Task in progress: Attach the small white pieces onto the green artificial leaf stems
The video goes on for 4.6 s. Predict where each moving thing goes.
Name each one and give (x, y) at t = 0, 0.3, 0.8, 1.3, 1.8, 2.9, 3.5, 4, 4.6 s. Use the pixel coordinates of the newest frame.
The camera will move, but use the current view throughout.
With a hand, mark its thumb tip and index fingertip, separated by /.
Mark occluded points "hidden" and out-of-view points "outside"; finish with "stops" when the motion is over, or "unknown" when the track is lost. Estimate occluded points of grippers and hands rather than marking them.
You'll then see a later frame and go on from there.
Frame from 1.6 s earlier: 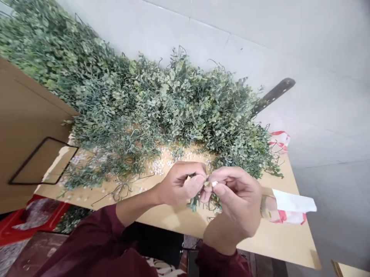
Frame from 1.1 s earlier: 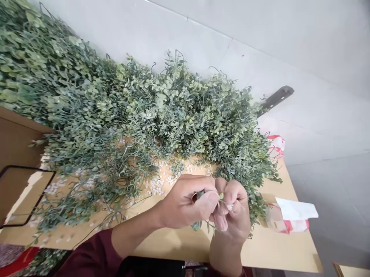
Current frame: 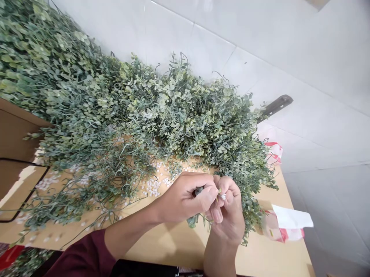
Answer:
green artificial leaf sprig: (202, 196) (201, 192) (145, 145) (143, 136) (171, 147) (200, 164) (199, 167) (204, 169) (198, 166)
left hand: (220, 193)/(213, 211) (217, 188)/(209, 203) (133, 130)/(148, 137) (140, 129)/(140, 130) (181, 151)/(171, 137) (208, 168)/(201, 149) (207, 167)/(200, 157) (210, 176)/(200, 165) (206, 165)/(205, 170)
right hand: (228, 191)/(220, 198) (220, 190)/(217, 190) (190, 176)/(192, 183) (189, 172)/(188, 176) (209, 169)/(207, 169) (209, 173)/(208, 161) (207, 171)/(203, 169) (214, 170)/(211, 176) (223, 173)/(217, 164)

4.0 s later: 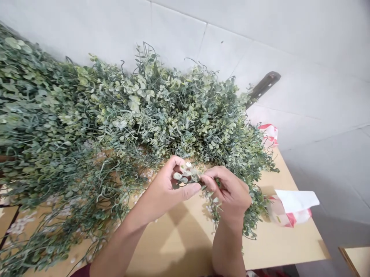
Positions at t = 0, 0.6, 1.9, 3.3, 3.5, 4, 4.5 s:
green artificial leaf sprig: (193, 176) (184, 175) (176, 199) (179, 199) (181, 198) (179, 195) (179, 188)
small white piece: hidden (213, 174) (202, 192) (196, 192) (198, 191) (195, 188) (191, 184)
left hand: (199, 184)/(188, 171) (192, 172)/(194, 177) (195, 197)/(201, 213) (190, 195)/(182, 208) (193, 196)/(187, 207) (190, 194)/(192, 201) (187, 184)/(179, 196)
right hand: (204, 175)/(202, 182) (214, 177)/(205, 168) (202, 187)/(198, 192) (196, 187)/(193, 189) (198, 188)/(197, 188) (195, 183)/(193, 186) (192, 182)/(189, 178)

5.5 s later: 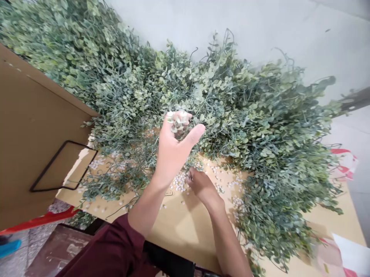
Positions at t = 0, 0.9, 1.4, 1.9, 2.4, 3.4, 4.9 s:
green artificial leaf sprig: (179, 125) (222, 162) (228, 173) (227, 168) (232, 173) (233, 167) (238, 166)
small white piece: hidden hidden hidden (260, 170) (258, 177) (256, 173) hidden
left hand: (201, 126)/(189, 119) (239, 176)/(243, 161) (244, 182)/(242, 179) (243, 172)/(246, 171) (257, 179)/(249, 184) (254, 170)/(247, 177) (249, 165)/(249, 171)
right hand: (189, 181)/(190, 179) (249, 182)/(245, 178) (250, 181)/(243, 177) (260, 172)/(256, 161) (260, 176)/(247, 178) (257, 169)/(248, 176) (252, 172)/(254, 162)

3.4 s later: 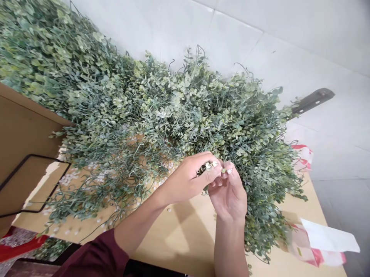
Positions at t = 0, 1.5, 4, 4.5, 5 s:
right hand: (228, 168)/(223, 175) (225, 171)/(226, 162) (204, 154)/(197, 162) (199, 156)/(195, 162) (202, 154)/(195, 160)

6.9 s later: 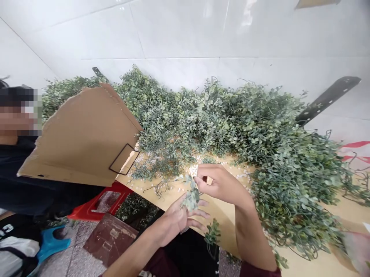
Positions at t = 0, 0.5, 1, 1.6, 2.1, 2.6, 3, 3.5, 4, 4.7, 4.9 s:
green artificial leaf sprig: (191, 195) (203, 175) (219, 171) (215, 173) (212, 174) (222, 163) (220, 165) (229, 157) (232, 161) stops
small white piece: hidden hidden hidden hidden hidden (219, 145) (219, 148) (227, 143) (230, 146) stops
left hand: (185, 211)/(201, 199) outside outside (196, 192)/(198, 190) (196, 169)/(197, 170) (218, 149)/(221, 145) (219, 148)/(221, 148) (226, 146)/(227, 143) (230, 148)/(232, 146) (227, 150)/(234, 145) (227, 151)/(234, 146)
right hand: (200, 179)/(208, 185) (211, 168)/(220, 178) (225, 164)/(232, 175) (219, 165)/(229, 174) (210, 162)/(209, 153) (229, 154)/(225, 155) (223, 151)/(226, 162) (232, 148)/(230, 145) (235, 147)/(234, 159) stops

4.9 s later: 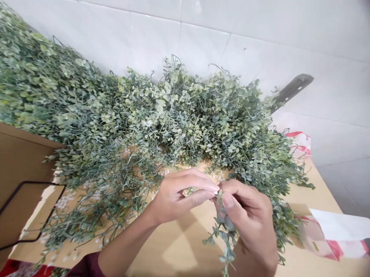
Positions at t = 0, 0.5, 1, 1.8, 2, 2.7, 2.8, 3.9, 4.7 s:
green artificial leaf sprig: (225, 227) (224, 227) (219, 227) (197, 179) (197, 188) (208, 199) (194, 189) (186, 185) (200, 197)
small white piece: (216, 192) hidden hidden (189, 160) (188, 158) hidden hidden hidden hidden
left hand: (211, 196)/(223, 193) (213, 198)/(220, 197) (213, 201)/(219, 198) (187, 162)/(189, 160) (184, 159)/(186, 157) (211, 194)/(220, 187) (190, 176)/(197, 172) (188, 164)/(200, 171) (209, 189)/(209, 197)
right hand: (221, 193)/(221, 212) (222, 195)/(223, 215) (219, 198)/(220, 213) (207, 187)/(203, 173) (207, 185)/(203, 190) (211, 171)/(205, 174) (191, 181)/(189, 189) (205, 170)/(206, 164) (222, 186)/(219, 191)

